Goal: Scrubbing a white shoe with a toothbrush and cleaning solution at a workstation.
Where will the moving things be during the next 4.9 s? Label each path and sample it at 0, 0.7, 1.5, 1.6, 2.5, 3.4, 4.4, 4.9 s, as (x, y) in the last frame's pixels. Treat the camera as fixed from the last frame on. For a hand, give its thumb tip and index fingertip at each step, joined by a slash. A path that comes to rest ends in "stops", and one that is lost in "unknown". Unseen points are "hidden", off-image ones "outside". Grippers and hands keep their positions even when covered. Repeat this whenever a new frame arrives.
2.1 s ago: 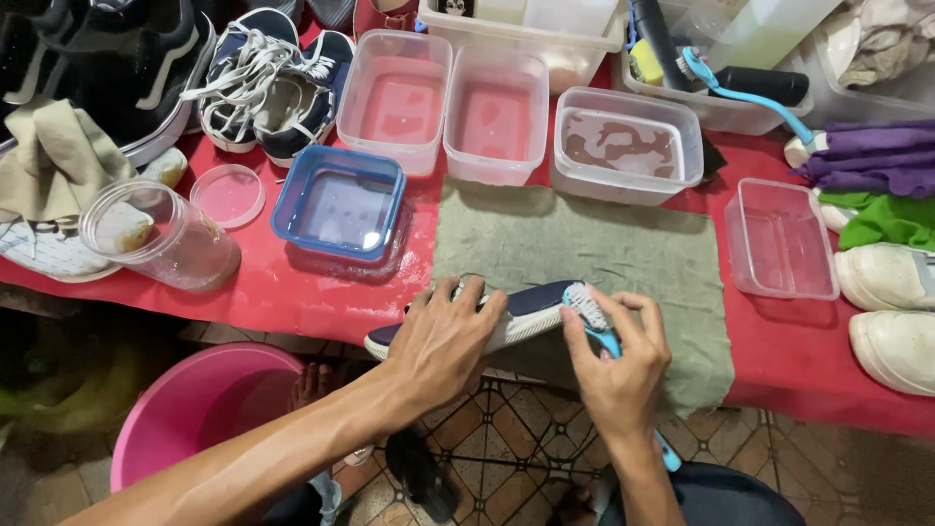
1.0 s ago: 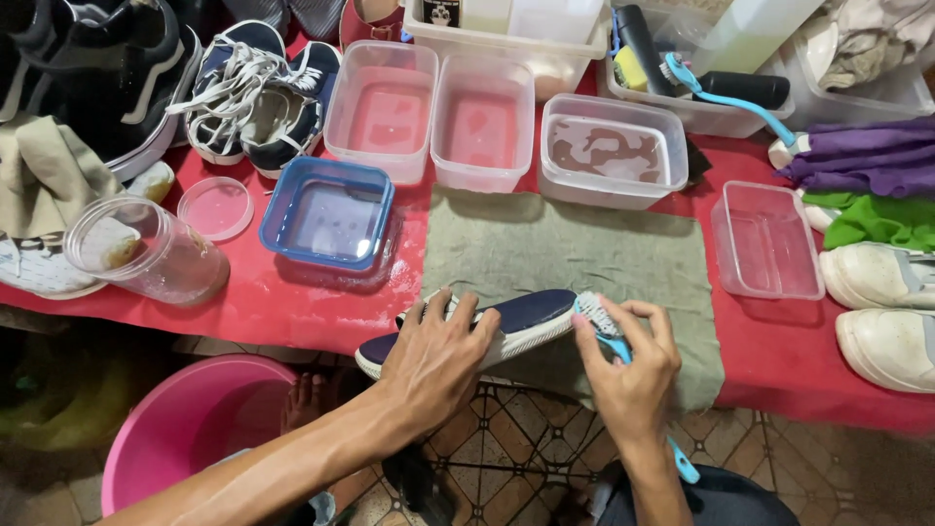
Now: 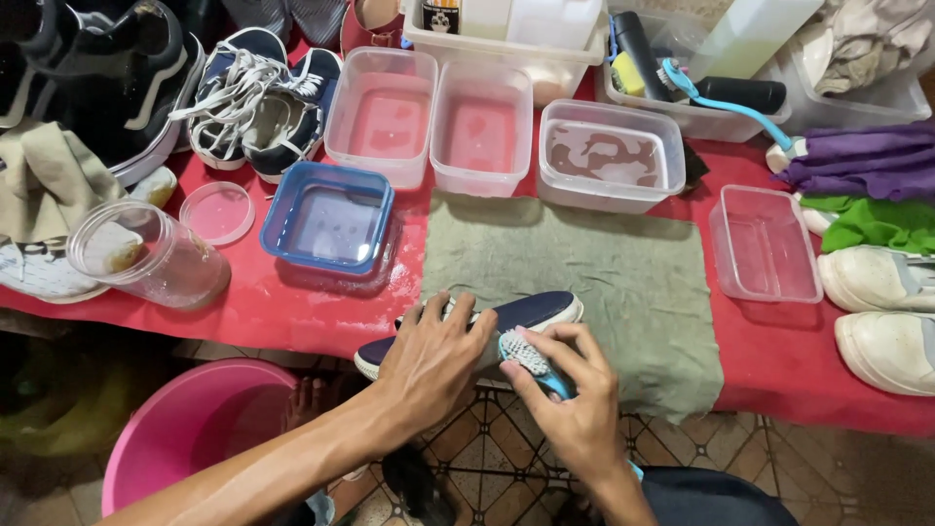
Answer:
white and navy Puma slide sandal: (479, 329) (480, 325) (471, 316) (471, 316) (475, 315) (554, 302) (522, 370) (517, 371)
light blue long-handled scrub brush: (564, 394) (608, 354) (579, 356) (579, 355) (631, 343) (707, 365) (650, 395) (697, 412)
left hand: (458, 355)/(484, 319) (463, 354)/(475, 306) (464, 350)/(469, 294) (463, 352)/(468, 294) (467, 352)/(474, 286) (529, 340)/(555, 321) (556, 455)/(593, 328) (570, 451)/(603, 359)
right hand: (507, 366)/(520, 329) (571, 317)/(594, 293) (545, 324)/(568, 300) (547, 320)/(572, 297) (605, 304)/(622, 287) (710, 371)/(690, 318) (652, 411)/(611, 353) (617, 427)/(625, 380)

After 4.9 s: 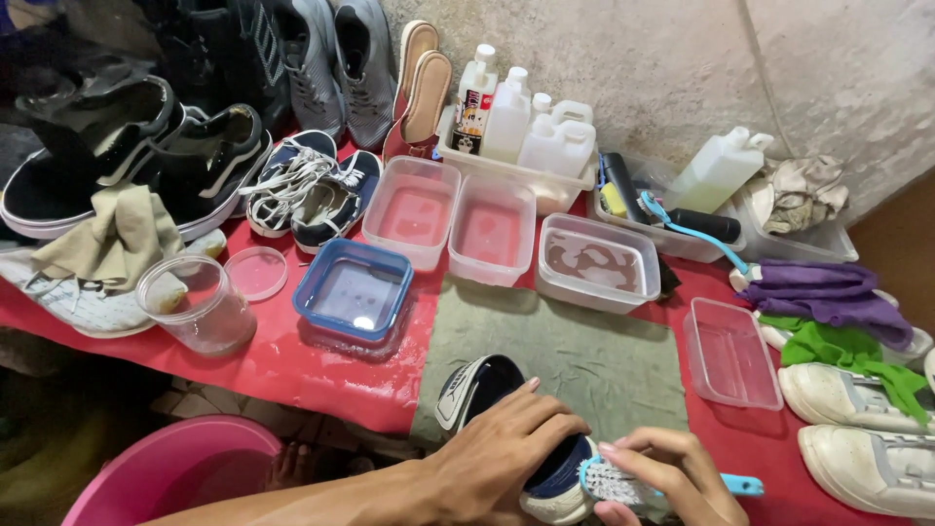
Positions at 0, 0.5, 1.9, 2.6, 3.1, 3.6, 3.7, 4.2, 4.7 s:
white and navy Puma slide sandal: (514, 438) (520, 433) (518, 442) (515, 437) (537, 446) (532, 450) (533, 448) (506, 429) (508, 438)
light blue long-handled scrub brush: (665, 485) (699, 497) (703, 473) (747, 486) (672, 486) (636, 480) (701, 468) (683, 462) (674, 459)
left hand: (557, 518)/(587, 433) (572, 515)/(597, 427) (540, 503)/(585, 451) (528, 510)/(579, 446) (533, 498)/(564, 451) (522, 507)/(541, 453) (519, 513)/(532, 459) (473, 465)/(462, 433) (478, 463)/(461, 445)
right hand: (598, 497)/(605, 452) (582, 510)/(589, 468) (615, 498)/(624, 499) (674, 471)/(687, 442) (600, 505)/(612, 458) (566, 503)/(566, 465) (609, 458)/(617, 420) (612, 442)/(619, 404) (623, 433)/(614, 392)

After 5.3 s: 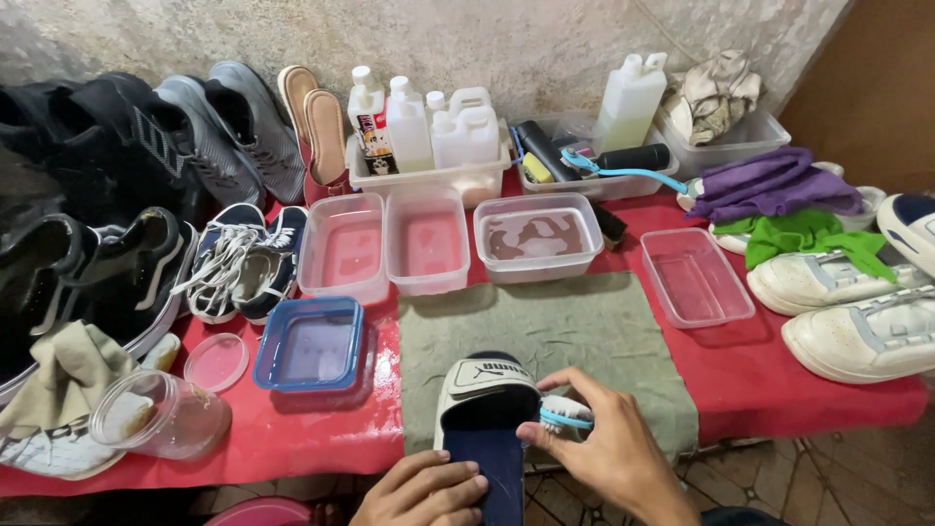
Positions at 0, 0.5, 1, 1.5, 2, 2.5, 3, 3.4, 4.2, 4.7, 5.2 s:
white and navy Puma slide sandal: (482, 441) (491, 410) (508, 412) (438, 421) (416, 395) (423, 387) (444, 351) (435, 344) (390, 356) (403, 377) (413, 382)
light blue long-handled scrub brush: (587, 424) (598, 432) (589, 422) (601, 413) (623, 313) (556, 250) (568, 227) (554, 249) (427, 235) (462, 389) hidden
left hand: (466, 514)/(484, 511) (467, 485)/(500, 484) (458, 483)/(416, 388) (456, 490)/(393, 350) (455, 433)/(358, 321) (468, 444)/(368, 334) (487, 393)/(391, 293) (480, 389)/(366, 275) (409, 348)/(377, 295) (342, 304)/(368, 291) (358, 312)/(376, 298)
right hand: (515, 430)/(538, 397) (558, 407)/(540, 353) (577, 403)/(544, 355) (560, 387)/(561, 342) (600, 332)/(599, 329) (581, 241)/(568, 248) (600, 226)/(573, 221) (608, 257)/(566, 239) (452, 238)/(439, 238) (535, 424)/(476, 393) unknown

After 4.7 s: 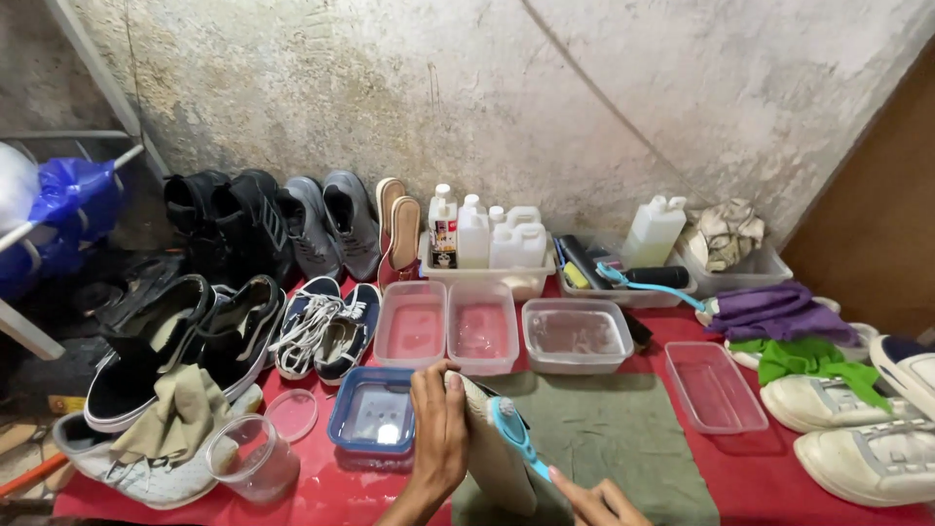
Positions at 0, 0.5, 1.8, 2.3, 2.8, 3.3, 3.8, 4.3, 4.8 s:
white and navy Puma slide sandal: (489, 446) (499, 451) (497, 458) (498, 463) (492, 458) (480, 454) (476, 450) (481, 451) (486, 453)
light blue long-handled scrub brush: (536, 462) hidden outside outside outside (506, 336) (497, 387) (518, 498) outside
left hand: (451, 382)/(462, 372) (466, 389)/(471, 379) (474, 421)/(454, 385) (475, 435)/(458, 388) (470, 423)/(450, 381) (475, 420)/(435, 392) (444, 400)/(416, 375) (457, 407)/(434, 388) (481, 426)/(433, 396)

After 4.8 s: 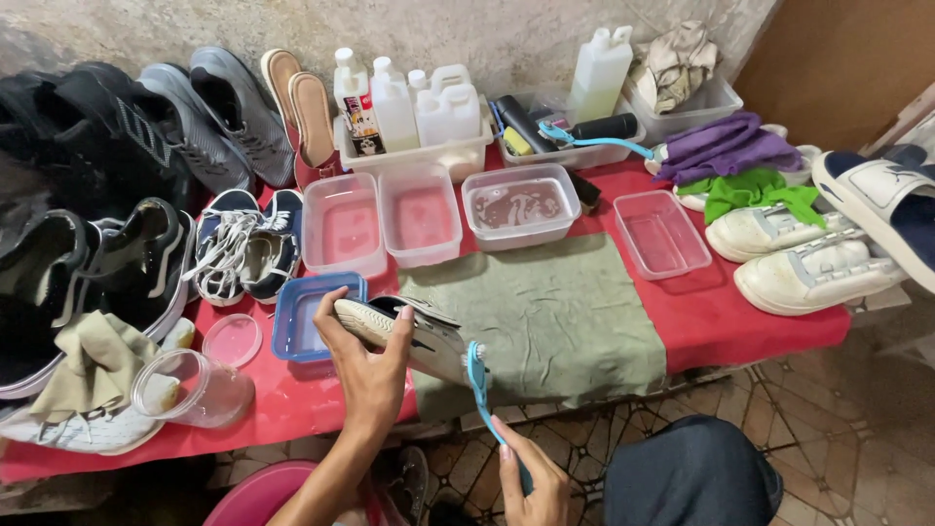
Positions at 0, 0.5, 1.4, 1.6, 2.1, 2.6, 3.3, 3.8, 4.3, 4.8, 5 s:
white and navy Puma slide sandal: (416, 340) (414, 344) (405, 332) (408, 321) (424, 327) (434, 329) (414, 330) (404, 331) (401, 356) (397, 336) (401, 350)
light blue long-handled scrub brush: (486, 415) (522, 422) (434, 216) (418, 226) (428, 309) (461, 298) (490, 354) (493, 382) (433, 221) (412, 258) (451, 347)
left hand: (405, 314)/(350, 293) (400, 312)/(345, 279) (348, 288)/(378, 253) (342, 275)/(353, 248) (358, 276)/(372, 262) (406, 285)/(417, 265) (361, 276)/(391, 282) (359, 272)/(371, 285) (367, 304)/(379, 305) (356, 281)/(364, 293) (358, 285)/(372, 302)
right hand: (504, 443)/(491, 418) (536, 441)/(525, 424) (442, 216)/(448, 222) (438, 232)/(421, 221) (454, 339)/(430, 301) (493, 327)/(470, 299) (516, 373)/(495, 357) (513, 400)/(498, 384) (432, 231)/(445, 239) (438, 273)/(414, 259) (477, 374)/(460, 346)

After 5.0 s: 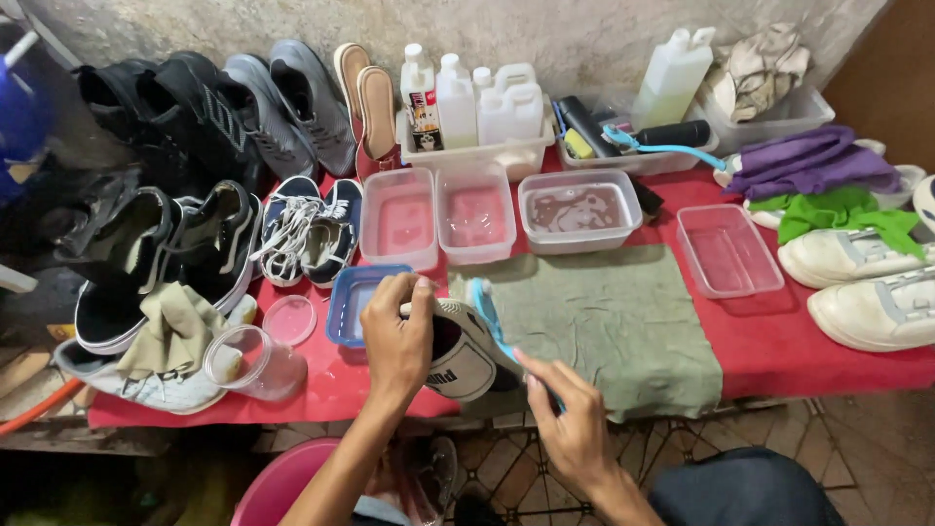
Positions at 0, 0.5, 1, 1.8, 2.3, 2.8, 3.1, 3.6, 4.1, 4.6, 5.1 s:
white and navy Puma slide sandal: (459, 348) (464, 338) (450, 345) (467, 364) (460, 366) (460, 364) (457, 363) (461, 342) (418, 307) (425, 323) (436, 330)
light blue long-handled scrub brush: (507, 349) (518, 377) (519, 394) (507, 389) (527, 411) (539, 307) (493, 221) (495, 214) (507, 357) (558, 372) (562, 374)
left hand: (423, 281)/(433, 298) (457, 276)/(448, 292) (418, 286)/(419, 295) (453, 306)/(450, 293) (437, 310)/(425, 287) (454, 315)/(400, 295) (479, 326)/(410, 285) (486, 313)/(410, 260) (388, 277)/(331, 280) (382, 297)/(314, 306) (369, 301)/(357, 307)
right hand: (532, 379)/(516, 350) (537, 409)/(525, 380) (536, 420)/(523, 394) (528, 418)/(511, 384) (542, 433)/(529, 408) (550, 325)/(547, 319) (510, 222)/(506, 229) (509, 223)/(502, 215) (533, 392)/(517, 357) (579, 400)/(563, 375) (580, 403)/(564, 374)

